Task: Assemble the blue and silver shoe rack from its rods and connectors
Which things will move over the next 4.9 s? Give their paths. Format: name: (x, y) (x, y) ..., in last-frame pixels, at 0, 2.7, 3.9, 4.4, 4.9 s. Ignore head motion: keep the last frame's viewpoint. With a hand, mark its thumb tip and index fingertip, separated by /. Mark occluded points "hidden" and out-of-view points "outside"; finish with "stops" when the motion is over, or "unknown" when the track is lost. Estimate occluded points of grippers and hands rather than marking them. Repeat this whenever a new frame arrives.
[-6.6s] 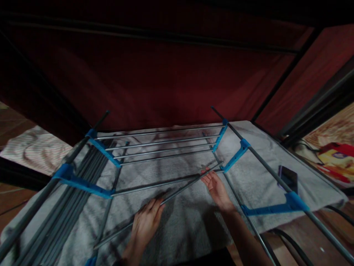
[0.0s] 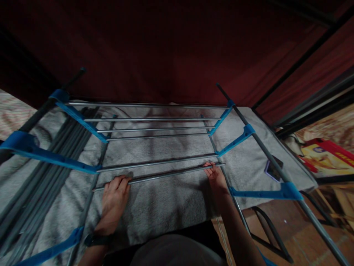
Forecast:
left hand: (128, 184)/(131, 180) (95, 186)/(102, 187) (96, 183)/(101, 185) unknown

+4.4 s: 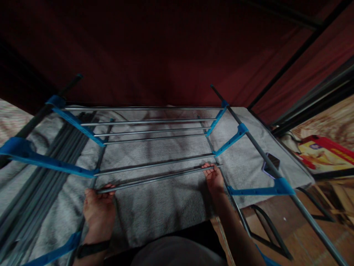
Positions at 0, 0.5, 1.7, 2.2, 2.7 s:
right hand: (214, 166)/(213, 166) (214, 165)/(212, 166) (217, 164)/(215, 168) (228, 167)/(219, 169) (225, 169)/(222, 170)

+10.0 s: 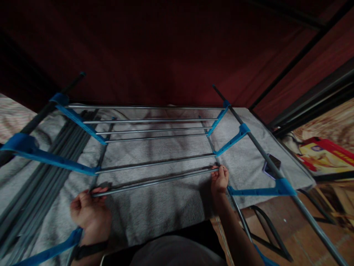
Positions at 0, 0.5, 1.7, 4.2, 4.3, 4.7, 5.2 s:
silver metal rod: (163, 180) (163, 180) (163, 180) (162, 180) (163, 180) (161, 180) (160, 173)
right hand: (221, 166)/(222, 168) (221, 166)/(222, 166) (222, 167)/(222, 167) (222, 167)/(221, 165) (222, 167)/(221, 165) (222, 166)/(220, 165) (215, 157)/(214, 157)

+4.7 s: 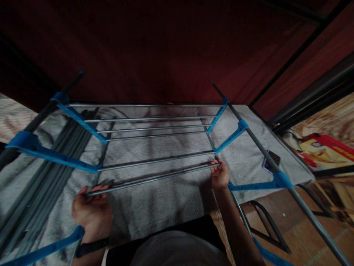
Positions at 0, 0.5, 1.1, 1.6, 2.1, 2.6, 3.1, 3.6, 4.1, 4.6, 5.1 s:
silver metal rod: (161, 177) (160, 170) (161, 168) (161, 167) (163, 168) (166, 167) (165, 168) (165, 172) (167, 172) (165, 172) (163, 167)
right hand: (222, 162)/(220, 161) (214, 154)/(214, 154) (203, 159)/(203, 157) (197, 161)/(197, 159) (194, 164)/(195, 161) (196, 162)/(196, 163) (196, 162)/(197, 163) (196, 162)/(196, 163) (193, 165)/(193, 162) stops

